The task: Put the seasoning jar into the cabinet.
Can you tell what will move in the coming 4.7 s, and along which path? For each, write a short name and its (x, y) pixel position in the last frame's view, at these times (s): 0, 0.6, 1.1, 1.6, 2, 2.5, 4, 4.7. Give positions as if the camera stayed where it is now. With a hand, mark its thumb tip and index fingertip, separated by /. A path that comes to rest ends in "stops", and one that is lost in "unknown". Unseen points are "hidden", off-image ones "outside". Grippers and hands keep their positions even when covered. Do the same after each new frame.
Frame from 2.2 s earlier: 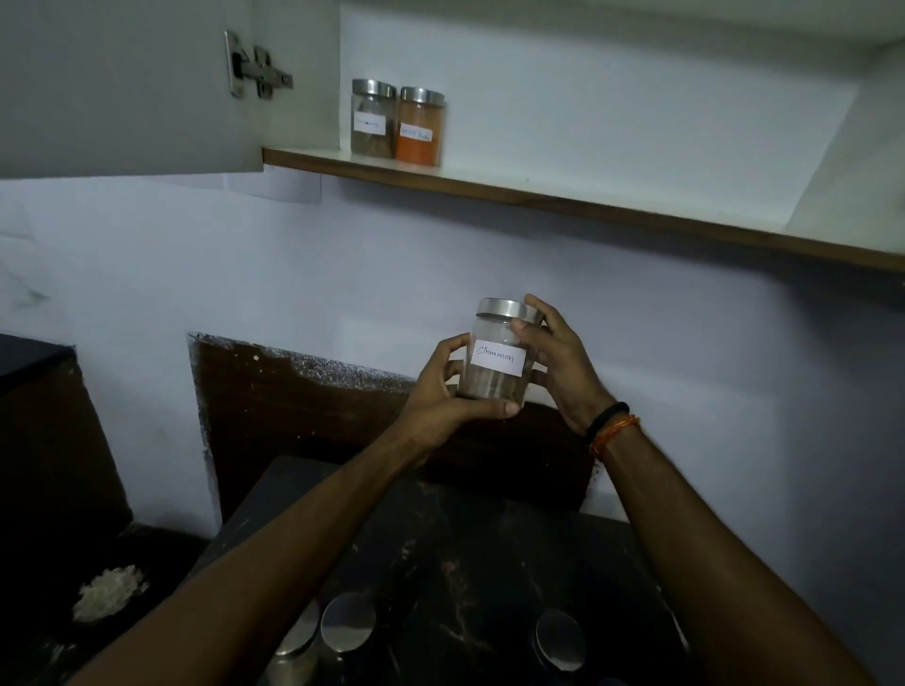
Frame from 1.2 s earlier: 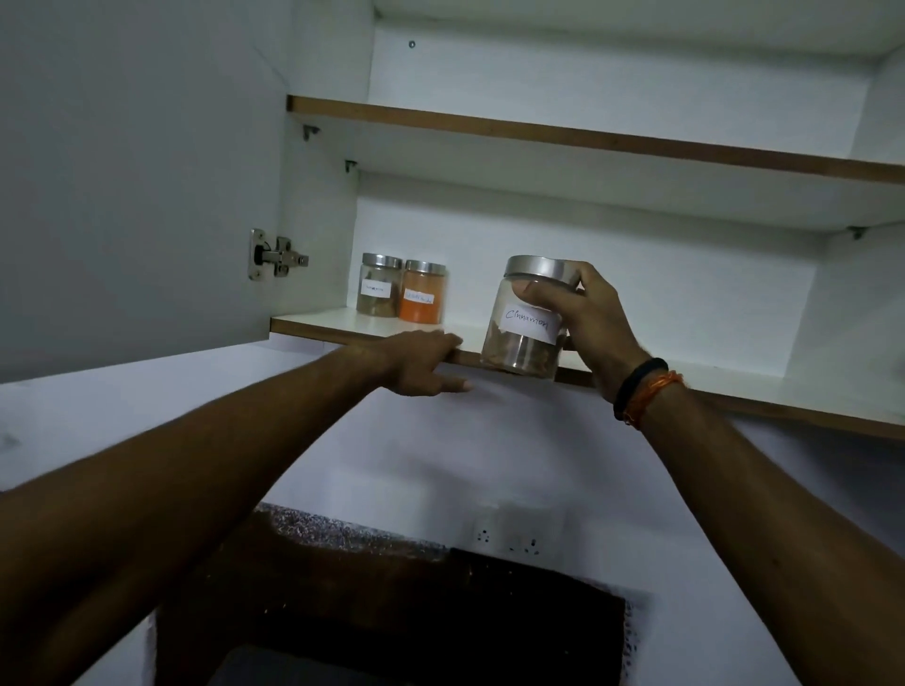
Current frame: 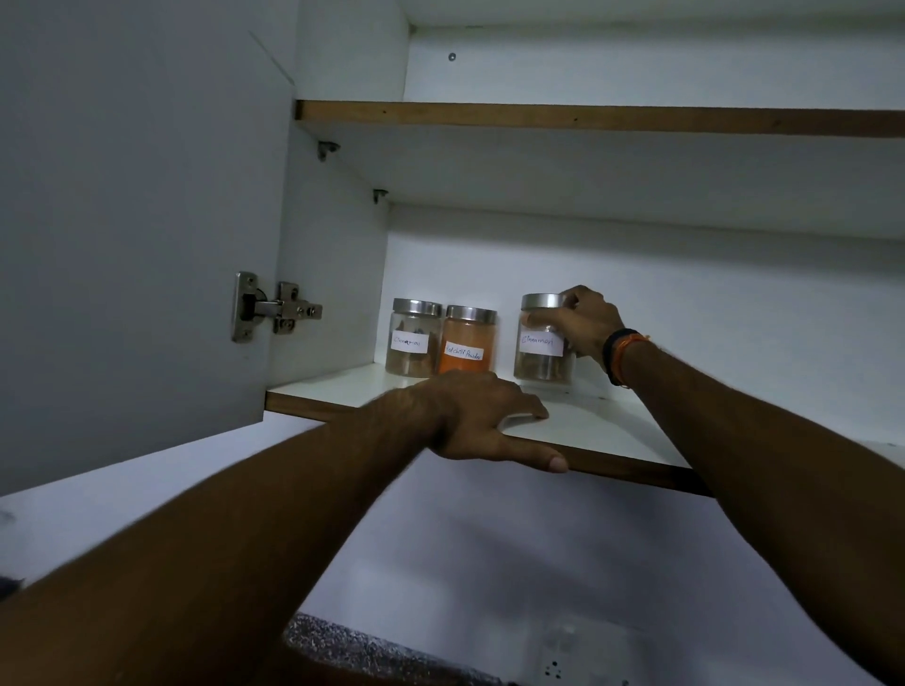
steel-lidded jar of brown cinnamon: (546, 341) (527, 354) stops
left hand: (554, 454)/(545, 411) (553, 450)/(544, 411) (554, 451)/(540, 411) (554, 449)/(538, 413) (557, 448)/(534, 408) (562, 447)/(525, 410) outside outside
right hand: (526, 317)/(555, 305) (520, 332)/(537, 316) (518, 338)/(539, 316) (517, 339)/(542, 315) (524, 327)/(547, 309) (557, 359)/(568, 335) outside outside

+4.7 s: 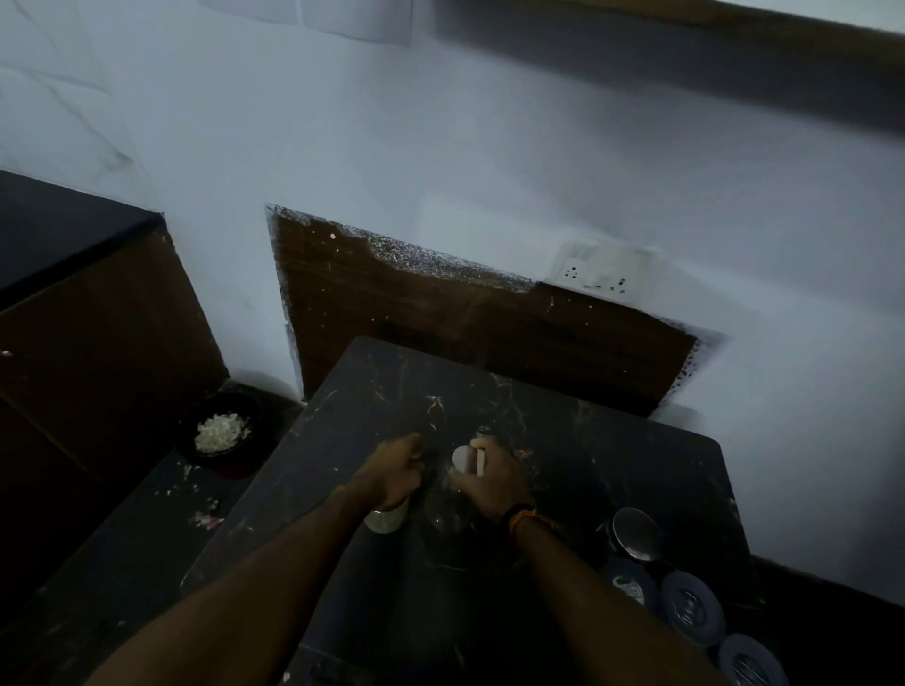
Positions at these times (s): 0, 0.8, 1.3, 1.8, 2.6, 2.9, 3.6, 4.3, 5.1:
steel-lidded jar of cloves: (457, 488) (565, 309) (627, 244) (685, 197) (816, 30) outside outside outside outside
left hand: (422, 464)/(432, 455) (524, 314)/(540, 326) (651, 307)/(597, 230) (709, 240)/(654, 180) (711, 125)/outside (683, 51)/outside (702, 37)/outside (698, 37)/outside (698, 39)/outside
right hand: (448, 473)/(466, 443) (605, 278)/(585, 260) (669, 184)/(655, 187) (722, 141)/(716, 135) outside outside outside outside outside

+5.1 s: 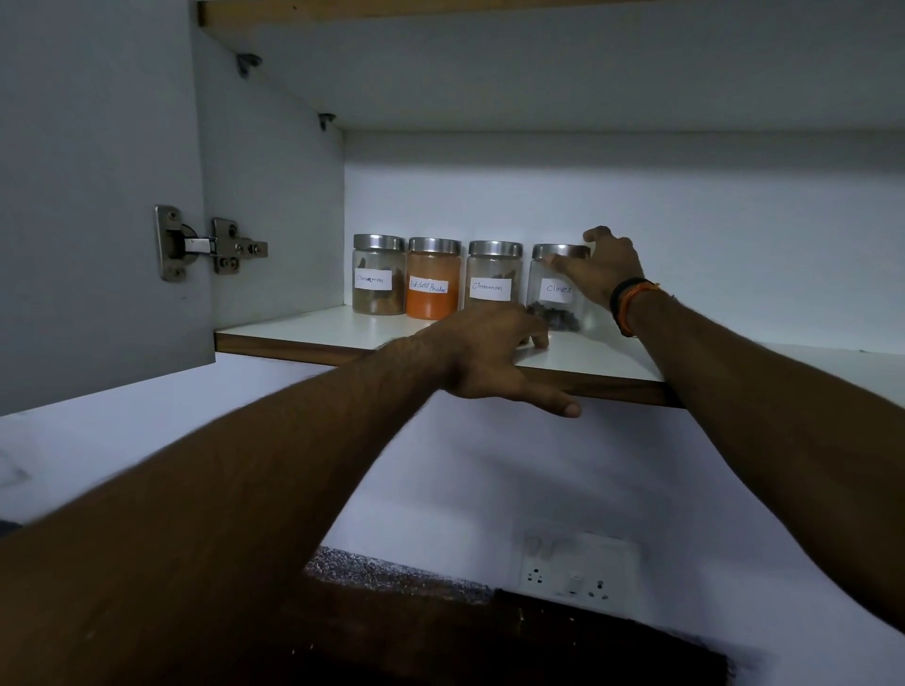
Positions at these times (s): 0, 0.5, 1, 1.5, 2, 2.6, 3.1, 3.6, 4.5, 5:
left hand: (571, 395)/(545, 344) (577, 390)/(567, 340) (553, 442)/(546, 346) outside/(453, 577) outside outside outside outside outside outside/(629, 541)
right hand: (547, 257)/(586, 238) (561, 284)/(573, 271) (576, 378)/(578, 344) (446, 668)/(449, 634) outside outside outside outside (698, 616)/(662, 510) (733, 484)/(690, 462)

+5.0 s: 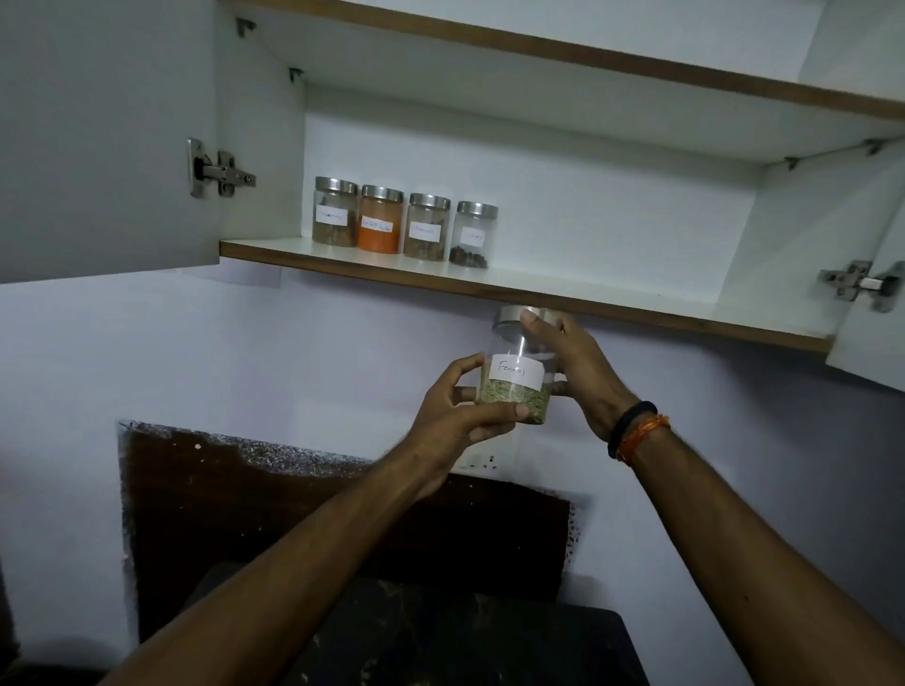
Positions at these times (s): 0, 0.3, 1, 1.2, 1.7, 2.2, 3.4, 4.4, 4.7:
steel-lidded jar of green fennel: (520, 365) (544, 329) (588, 255) (591, 239) (559, 224) (535, 244) (519, 247) stops
left hand: (523, 414)/(493, 360) (552, 376)/(519, 322) (531, 298)/(532, 265) (528, 303)/(516, 278) (528, 301)/(515, 278) (528, 302)/(516, 278) (526, 302)/(513, 279) (531, 293)/(515, 280) (536, 292)/(525, 276)
right hand: (530, 312)/(525, 319) (539, 280)/(547, 289) (580, 214)/(603, 228) (585, 198)/(607, 211) (548, 191)/(569, 195) (522, 216)/(544, 209) (512, 222)/(527, 218) (528, 221)/(543, 212) (553, 250)/(563, 230)

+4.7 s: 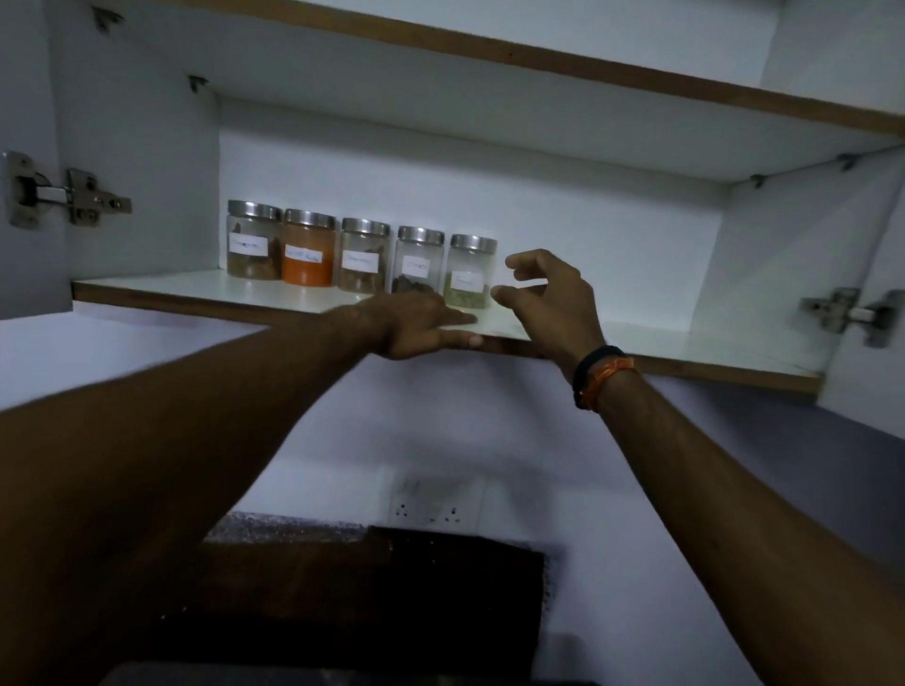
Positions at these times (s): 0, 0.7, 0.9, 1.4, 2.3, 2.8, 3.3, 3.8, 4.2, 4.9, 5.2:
steel-lidded jar of black pepper: hidden outside outside outside outside outside outside outside outside (561, 380) (561, 299)
left hand: (482, 336)/(473, 314) (516, 640)/(514, 557) outside outside outside outside outside outside (526, 633)/(506, 596) (563, 335)/(553, 311) (560, 265)/(552, 249)
right hand: (499, 285)/(510, 262) (574, 597)/(581, 569) outside outside outside outside outside outside (552, 622)/(537, 562) (613, 310)/(579, 312) (591, 296)/(587, 313)

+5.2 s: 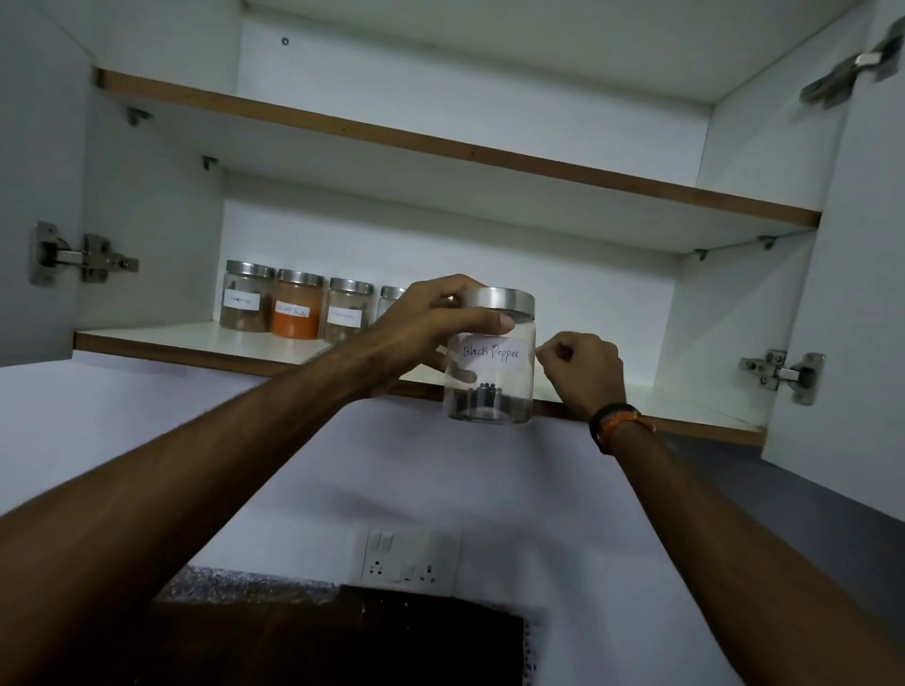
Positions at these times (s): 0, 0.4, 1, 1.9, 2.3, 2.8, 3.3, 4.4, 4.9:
steel-lidded jar of black pepper: (491, 355) (492, 328) (500, 329) (497, 339) (496, 337) (496, 337) (496, 337) hidden hidden
left hand: (501, 325)/(499, 311) (503, 307)/(498, 293) (510, 315)/(511, 286) (506, 327)/(507, 306) (508, 330)/(509, 293) (498, 312)/(503, 286) (506, 390)/(513, 354) outside outside
right hand: (546, 351)/(543, 366) (555, 359)/(556, 380) (559, 358)/(559, 381) (560, 356)/(559, 380) (561, 357)/(560, 380) (559, 358)/(560, 382) (558, 379)/(559, 390) outside outside

